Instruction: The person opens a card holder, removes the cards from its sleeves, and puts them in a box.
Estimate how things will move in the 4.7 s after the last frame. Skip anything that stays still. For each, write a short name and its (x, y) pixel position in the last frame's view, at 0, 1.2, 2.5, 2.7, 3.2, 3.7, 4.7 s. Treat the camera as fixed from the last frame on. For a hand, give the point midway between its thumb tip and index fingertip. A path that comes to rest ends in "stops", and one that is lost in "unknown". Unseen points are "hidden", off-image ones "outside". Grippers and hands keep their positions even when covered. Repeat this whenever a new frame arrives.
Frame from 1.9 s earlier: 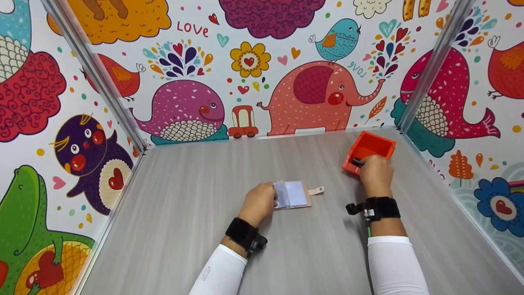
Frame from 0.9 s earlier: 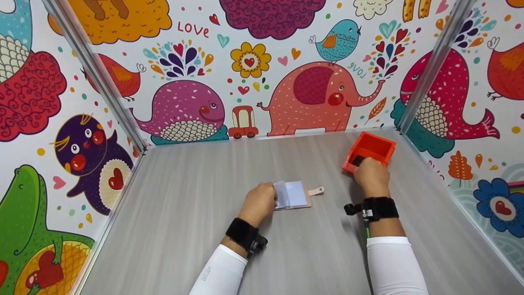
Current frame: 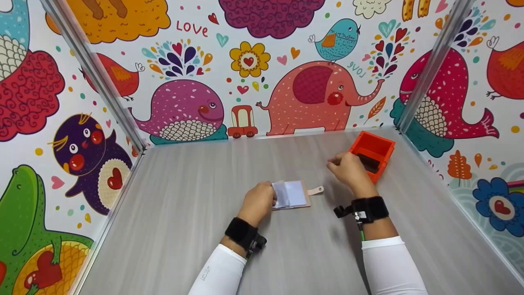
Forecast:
right hand: (327, 168) (295, 196) (283, 200) (284, 203) (291, 193) (300, 188) (287, 194)

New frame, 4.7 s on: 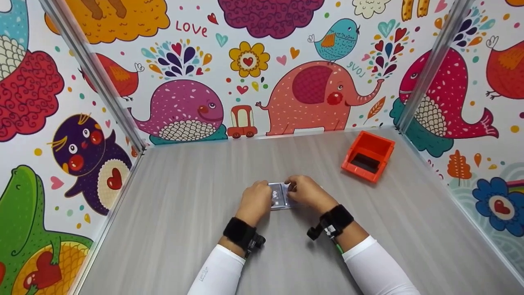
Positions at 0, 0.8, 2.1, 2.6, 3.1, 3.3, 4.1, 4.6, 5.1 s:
black card: (278, 195) (281, 195) (280, 192) (286, 188) (301, 172) (310, 165) (359, 151) (358, 160) (357, 161)
right hand: (287, 194) (287, 191) (283, 193) (290, 191) (305, 174) (315, 168) (363, 156) (365, 166) (363, 173)

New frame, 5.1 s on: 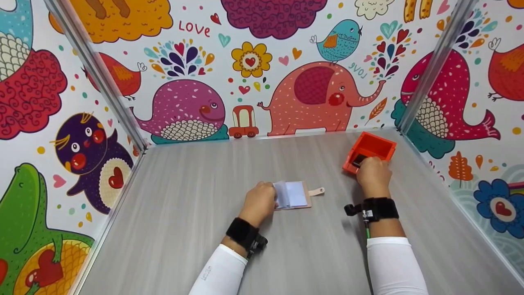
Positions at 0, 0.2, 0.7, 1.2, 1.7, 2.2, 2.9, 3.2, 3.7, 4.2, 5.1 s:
right hand: (364, 174) (364, 174) (360, 177) (336, 166) (299, 187) (300, 193) (301, 194) (301, 194) (287, 192) (286, 200) (300, 184)

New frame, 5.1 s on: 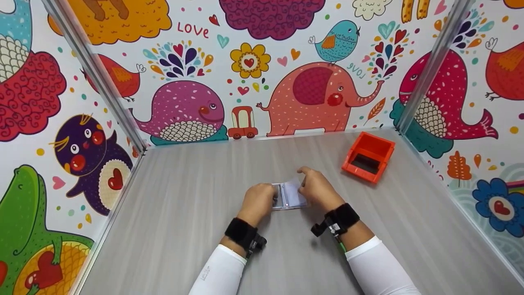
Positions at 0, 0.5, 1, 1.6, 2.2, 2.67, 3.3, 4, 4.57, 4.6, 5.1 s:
black card: (278, 196) (278, 196) (278, 196) (277, 195) (275, 196) (279, 195) (279, 192) (281, 191) (283, 189) (284, 188) (306, 167)
right hand: (300, 185) (301, 188) (291, 195) (290, 196) (290, 195) (290, 194) (284, 189) (284, 191) (286, 191) (286, 191) (309, 170)

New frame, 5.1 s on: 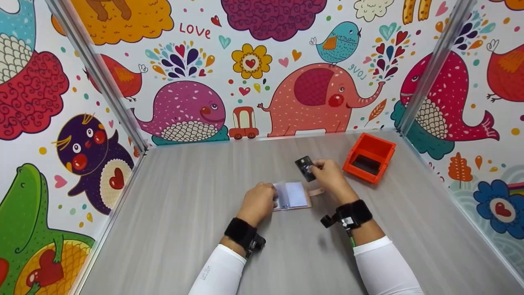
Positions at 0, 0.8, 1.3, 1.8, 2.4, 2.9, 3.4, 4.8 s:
black card: (306, 168) (360, 152) (359, 161) (357, 162) (359, 160) (367, 165) stops
right hand: (310, 170) (364, 155) (366, 163) (362, 169) (359, 178) (335, 168) (302, 187) (293, 193)

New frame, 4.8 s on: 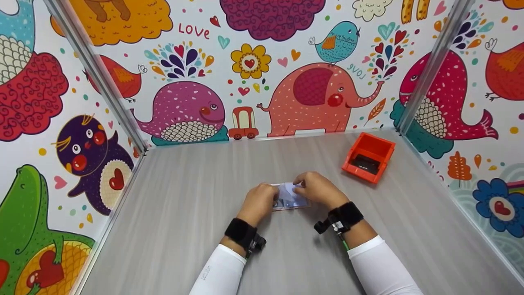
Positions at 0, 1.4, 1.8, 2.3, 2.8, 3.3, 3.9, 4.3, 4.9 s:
right hand: (293, 193) (299, 188) (300, 191) (293, 197) (294, 197) (293, 197) (288, 190) (286, 191) (282, 192)

